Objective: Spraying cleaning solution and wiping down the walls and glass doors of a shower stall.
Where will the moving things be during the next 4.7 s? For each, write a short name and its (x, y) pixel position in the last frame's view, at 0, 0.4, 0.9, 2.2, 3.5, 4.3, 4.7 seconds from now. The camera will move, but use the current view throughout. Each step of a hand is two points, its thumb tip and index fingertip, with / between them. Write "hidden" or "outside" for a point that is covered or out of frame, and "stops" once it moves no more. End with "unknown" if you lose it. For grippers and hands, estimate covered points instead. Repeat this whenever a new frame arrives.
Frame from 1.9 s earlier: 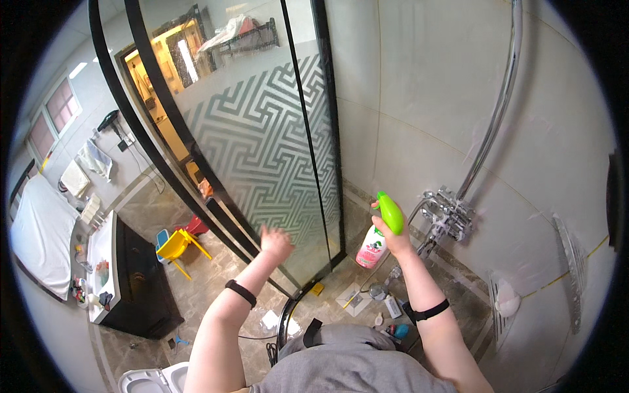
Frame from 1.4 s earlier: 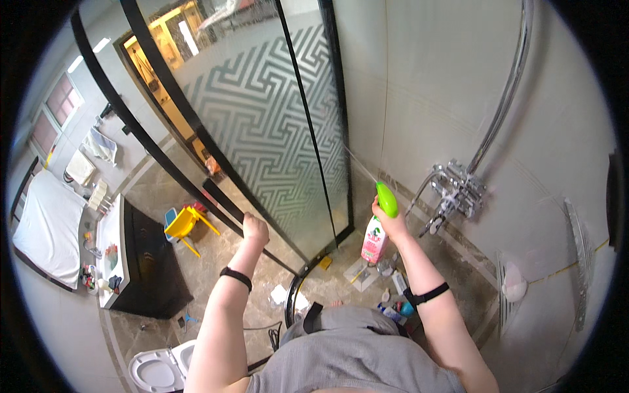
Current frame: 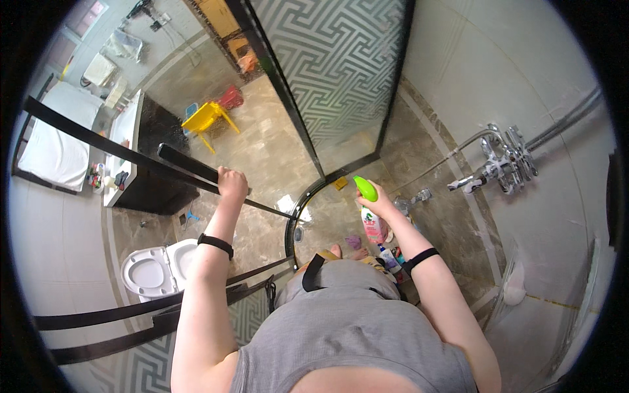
pink spray bottle with green trigger head: (371, 213) (324, 181) (269, 155) (340, 204) (331, 208) (246, 185) (271, 40)
black-framed sliding glass shower door: (204, 120) (211, 121) (209, 115) (211, 139) stops
black-framed sliding glass shower door: (152, 359) (152, 359) (152, 359) (190, 369) (161, 300) (131, 281) (109, 250)
left hand: (237, 180)/(236, 184) (242, 184)/(240, 188) (257, 180)/(251, 178) (220, 298)/(229, 305) (209, 222)/(216, 233) (217, 205)/(215, 211) (246, 230)/(246, 232)
right hand: (359, 198)/(361, 189) (314, 166)/(315, 155) (259, 141)/(255, 130) (320, 207)/(315, 196) (309, 205)/(304, 195) (231, 176)/(218, 166) (268, 14)/outside

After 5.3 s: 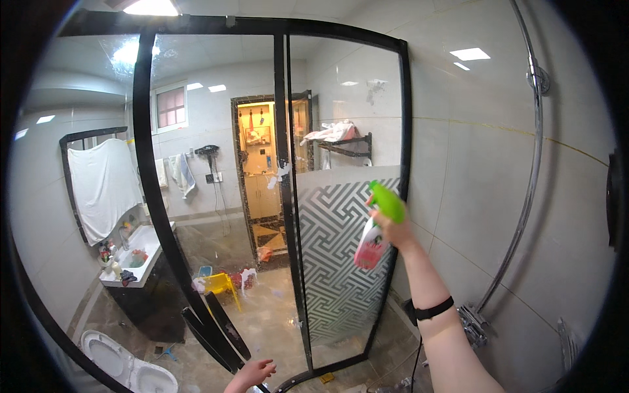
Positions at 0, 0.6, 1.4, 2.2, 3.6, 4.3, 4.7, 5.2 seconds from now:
pink spray bottle with green trigger head: (375, 231) (375, 331) (376, 321) (381, 353) (369, 383) (369, 392) (375, 391) (382, 390)
left hand: (273, 367)/(270, 364) (278, 374)/(276, 370) (265, 387)/(260, 383) (268, 378)/(265, 375) (264, 381)/(260, 376) stops
right hand: (382, 203)/(380, 188) (374, 322)/(376, 317) (386, 305)/(390, 302) (382, 344)/(389, 338) (354, 378)/(357, 369) (357, 387)/(357, 378) (362, 382)/(366, 373) (375, 376)/(379, 371)

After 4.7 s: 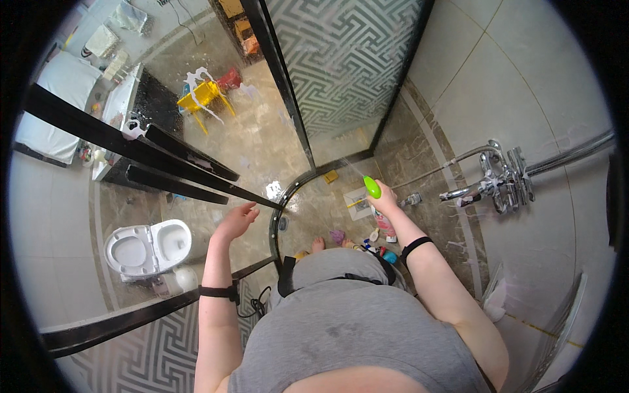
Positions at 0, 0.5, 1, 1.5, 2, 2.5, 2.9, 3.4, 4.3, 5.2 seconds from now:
pink spray bottle with green trigger head: (380, 212) (388, 209) (352, 205) (322, 196) (335, 208) (337, 194) (320, 160) (324, 181) (320, 187) (213, 226)
left hand: (257, 211)/(254, 203) (256, 214)/(252, 207) (254, 216)/(250, 210) (235, 223)/(232, 217) (235, 239)/(231, 232) unknown
right hand: (367, 198)/(372, 185) (381, 190)/(386, 183) (336, 201)/(334, 188) (303, 197)/(297, 181) (319, 207)/(316, 195) (318, 186)/(318, 173) (301, 148)/(295, 136) (301, 179)/(294, 165) (309, 179)/(309, 167) (225, 233)/(205, 182)

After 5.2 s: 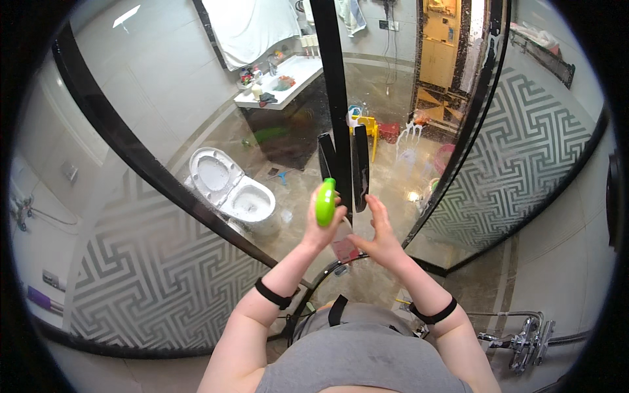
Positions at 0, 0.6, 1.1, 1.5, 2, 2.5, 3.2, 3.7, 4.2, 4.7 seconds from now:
pink spray bottle with green trigger head: (336, 226) (305, 200) (332, 225) (332, 245) (355, 201) (346, 74) (405, 173) (366, 249) (330, 259) (355, 263)
left hand: (348, 214)/(339, 193) (310, 172)/(307, 162) (344, 197)/(340, 193) (346, 221)/(340, 221) (364, 179)/(361, 180) (363, 27)/(361, 33) (436, 149)/(426, 134) (381, 241)/(358, 211) (276, 248)/(276, 243) (277, 257)/(281, 257)
right hand: (347, 238)/(366, 195) (367, 239)/(377, 209) (393, 243)/(406, 217) (410, 251)/(423, 229) (421, 251)/(435, 231) (413, 249)/(427, 230) (415, 237)/(431, 210) (356, 242)/(361, 214) (322, 258)/(314, 245) (344, 257)/(341, 247)

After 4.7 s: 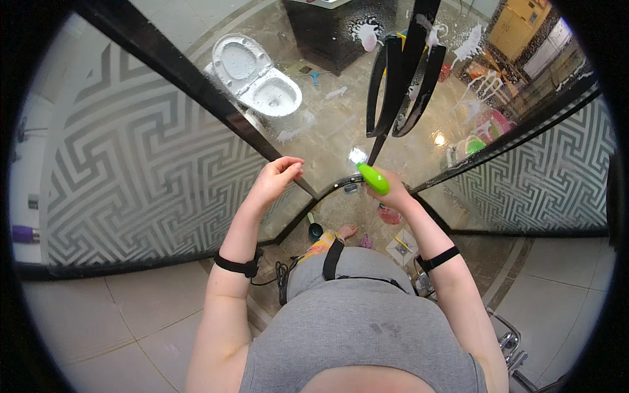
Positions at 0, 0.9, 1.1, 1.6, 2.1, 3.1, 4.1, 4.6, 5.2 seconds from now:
pink spray bottle with green trigger head: (381, 196) (388, 217) (380, 213) (389, 219) (407, 237) (411, 251) (413, 247) (410, 263) (415, 223)
left hand: (299, 164)/(303, 164) (310, 166)/(313, 166) (311, 168)/(314, 169) (320, 167)/(322, 167) (384, 172)/(382, 174) (423, 194)/(419, 195) (428, 197)/(424, 198) (430, 196)/(425, 197) (404, 154)/(402, 155)
right hand: (371, 185)/(372, 173) (383, 200)/(386, 187) (368, 207)/(368, 196) (387, 213)/(393, 201) (403, 228)/(416, 218) (410, 242)/(427, 233) (413, 234)/(426, 232) (420, 247)/(431, 247) (412, 211)/(424, 202)

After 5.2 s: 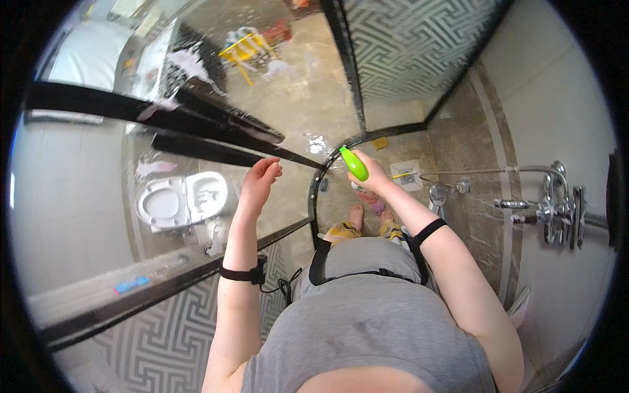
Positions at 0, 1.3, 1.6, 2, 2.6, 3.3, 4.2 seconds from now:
pink spray bottle with green trigger head: (361, 179) (264, 157) (289, 170) (261, 185) (263, 199) (247, 227) (332, 210)
left hand: (276, 165)/(280, 162) (231, 203)/(215, 196) (230, 231)/(219, 221) (236, 249)/(230, 240) (231, 257)/(226, 247) (234, 269)/(233, 259) (266, 272)/(264, 265)
right hand: (347, 175)/(348, 155) (247, 155)/(239, 137) (258, 166)/(252, 150) (249, 185)/(241, 167) (230, 189)/(227, 170) (233, 233)/(222, 221) (317, 227)/(313, 219)

